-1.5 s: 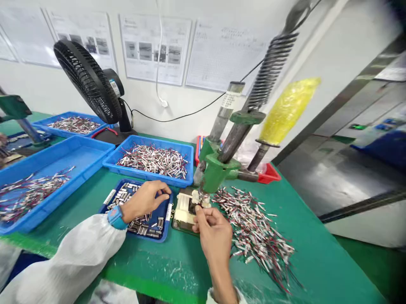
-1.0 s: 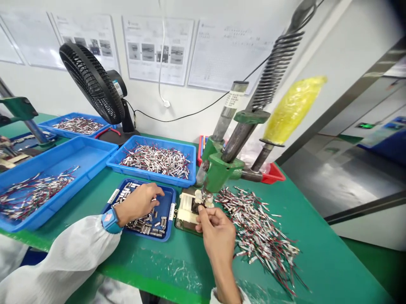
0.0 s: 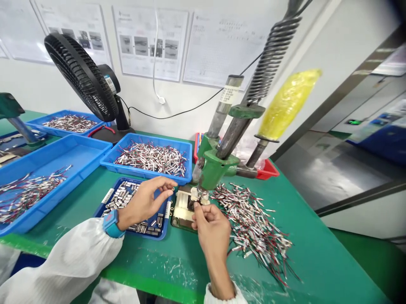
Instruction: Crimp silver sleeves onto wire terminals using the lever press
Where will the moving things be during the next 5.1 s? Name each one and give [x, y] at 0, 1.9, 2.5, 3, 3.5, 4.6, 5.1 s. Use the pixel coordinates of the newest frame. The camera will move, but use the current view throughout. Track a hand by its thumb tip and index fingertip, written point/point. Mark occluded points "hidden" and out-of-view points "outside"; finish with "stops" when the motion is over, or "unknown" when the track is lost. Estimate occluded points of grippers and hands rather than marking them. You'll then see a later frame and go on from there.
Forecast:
red and black wire with white terminal: hidden hidden hidden [226, 191] [205, 203] [200, 203] [197, 201]
silver sleeve: [173, 188] [201, 192] hidden hidden hidden hidden hidden
silver sleeve: hidden hidden hidden hidden [172, 196] [199, 192] [197, 193]
left hand: [172, 191]/[176, 187] [201, 197]/[201, 192] [162, 182]/[165, 177] [161, 208]/[163, 210] [170, 197]/[171, 195] [199, 193]/[204, 182] [196, 196]/[198, 187]
right hand: [196, 201]/[197, 213] [277, 152]/[270, 146] [215, 184]/[214, 187] [223, 192]/[224, 195] [205, 205]/[205, 205] [195, 200]/[196, 215] [280, 126]/[291, 121]

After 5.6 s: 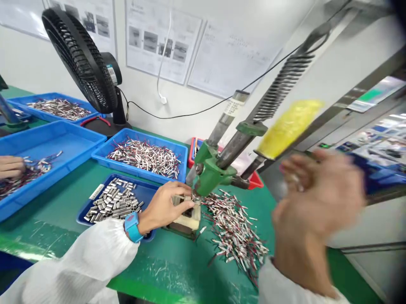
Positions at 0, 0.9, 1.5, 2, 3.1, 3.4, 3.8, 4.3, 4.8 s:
red and black wire with white terminal: hidden [220, 191] [192, 205] [192, 205] [192, 202] [195, 200] [192, 199] hidden hidden
red and black wire with white terminal: hidden hidden hidden hidden [200, 232] [203, 228] [205, 225] [215, 221] [193, 205]
silver sleeve: hidden hidden [182, 193] [193, 195] [193, 196] [196, 196] [194, 195] hidden hidden
left hand: [194, 201]/[194, 197] [142, 204]/[143, 205] [181, 193]/[182, 192] [192, 198]/[201, 189] [193, 202]/[194, 192] [194, 201]/[195, 201] [193, 200]/[195, 201] [159, 197]/[164, 185] [158, 198]/[161, 195]
right hand: [290, 163]/[276, 159] [217, 192]/[218, 190] [190, 205]/[187, 214] [190, 205]/[187, 218] unknown

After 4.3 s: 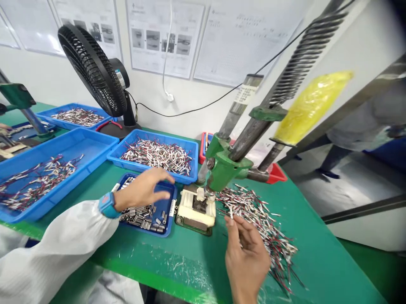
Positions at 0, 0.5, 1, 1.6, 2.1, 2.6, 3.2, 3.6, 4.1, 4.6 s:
press lever with yellow handle: [310, 110] [310, 110] [310, 110] [310, 110] [310, 110] [339, 111] [311, 109] stops
red and black wire with white terminal: [231, 216] [207, 200] stops
red and black wire with white terminal: hidden hidden hidden hidden hidden hidden hidden [257, 200] [242, 209] [234, 208]
silver sleeve: hidden [171, 191] [197, 188] [207, 191] [206, 190] [204, 192] [207, 192] [207, 193] [209, 191] [209, 194]
left hand: [171, 193]/[175, 181] [170, 195]/[173, 191] [197, 190]/[197, 187] [208, 192]/[213, 186] [204, 196]/[206, 185] [203, 194]/[203, 188] [203, 195]/[203, 189] [205, 197]/[206, 186] [206, 194]/[207, 198] [208, 200]/[208, 202]
right hand: [229, 219]/[232, 217] [204, 201]/[201, 208] [205, 200]/[202, 210] [205, 199]/[203, 213] [291, 156]/[306, 149] [359, 135]/[331, 124] [240, 178]/[242, 180] [262, 193]/[258, 195] [239, 207]/[238, 209] [231, 207]/[232, 207]

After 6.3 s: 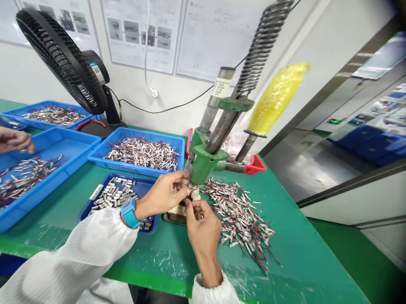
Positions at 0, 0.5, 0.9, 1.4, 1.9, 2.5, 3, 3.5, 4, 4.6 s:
red and black wire with white terminal: [190, 198] [187, 193] [187, 188] [188, 193] hidden hidden hidden hidden hidden hidden
red and black wire with white terminal: hidden [199, 224] [199, 224] [204, 222] [207, 210] [188, 197] [189, 197] [186, 194] [183, 193] hidden
silver sleeve: hidden hidden hidden hidden hidden [176, 187] [189, 187] [189, 188] [186, 186] hidden
left hand: [189, 189]/[193, 183] [185, 190]/[187, 184] [186, 190]/[188, 183] [186, 189]/[187, 188] [150, 220]/[150, 219] [175, 189]/[172, 188] [188, 188]/[194, 187] [186, 190]/[187, 184] [188, 193]/[189, 184] [144, 167]/[150, 163]
right hand: [187, 199]/[188, 209] [274, 119]/[287, 111] unknown

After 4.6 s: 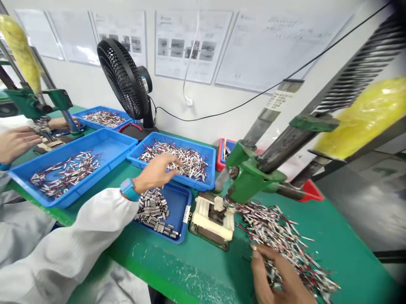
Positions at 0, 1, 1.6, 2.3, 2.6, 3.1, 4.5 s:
red and black wire with white terminal: [253, 248] [224, 213] [223, 214] [222, 215] [223, 208] [229, 207] hidden
red and black wire with white terminal: hidden hidden hidden hidden hidden [249, 251] [224, 213]
silver sleeve: hidden [207, 192] [225, 202] [223, 208] [224, 201] [230, 203] hidden
left hand: [177, 173]/[183, 169] [207, 194]/[209, 191] [225, 205]/[231, 200] [221, 206]/[222, 200] [221, 205]/[221, 200] [231, 210]/[229, 208] [175, 200]/[175, 202]
right hand: [254, 252]/[255, 247] [220, 211]/[217, 228] [220, 212]/[217, 228] unknown

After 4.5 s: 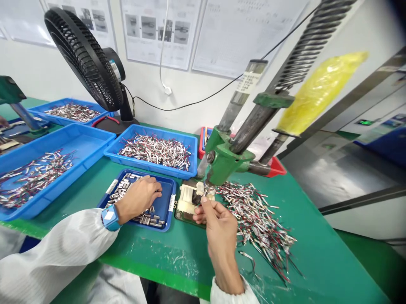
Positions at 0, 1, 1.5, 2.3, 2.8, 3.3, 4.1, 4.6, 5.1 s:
red and black wire with white terminal: hidden hidden hidden hidden [219, 234] [207, 196] [206, 195] stops
silver sleeve: hidden hidden hidden hidden hidden [174, 190] [207, 187] [205, 187] [203, 187]
left hand: [160, 192]/[160, 194] [205, 188]/[206, 190] [202, 193]/[201, 186] [209, 192]/[207, 191] [172, 181]/[177, 169] [175, 191]/[174, 190] [206, 189]/[210, 186] [203, 192]/[203, 185] [204, 194]/[205, 185]
right hand: [203, 195]/[200, 207] [204, 196]/[200, 210] [315, 83]/[325, 78] [232, 244]/[239, 254] [226, 235]/[225, 241] [205, 196]/[203, 200] [203, 195]/[200, 208] [311, 109]/[333, 99] unknown

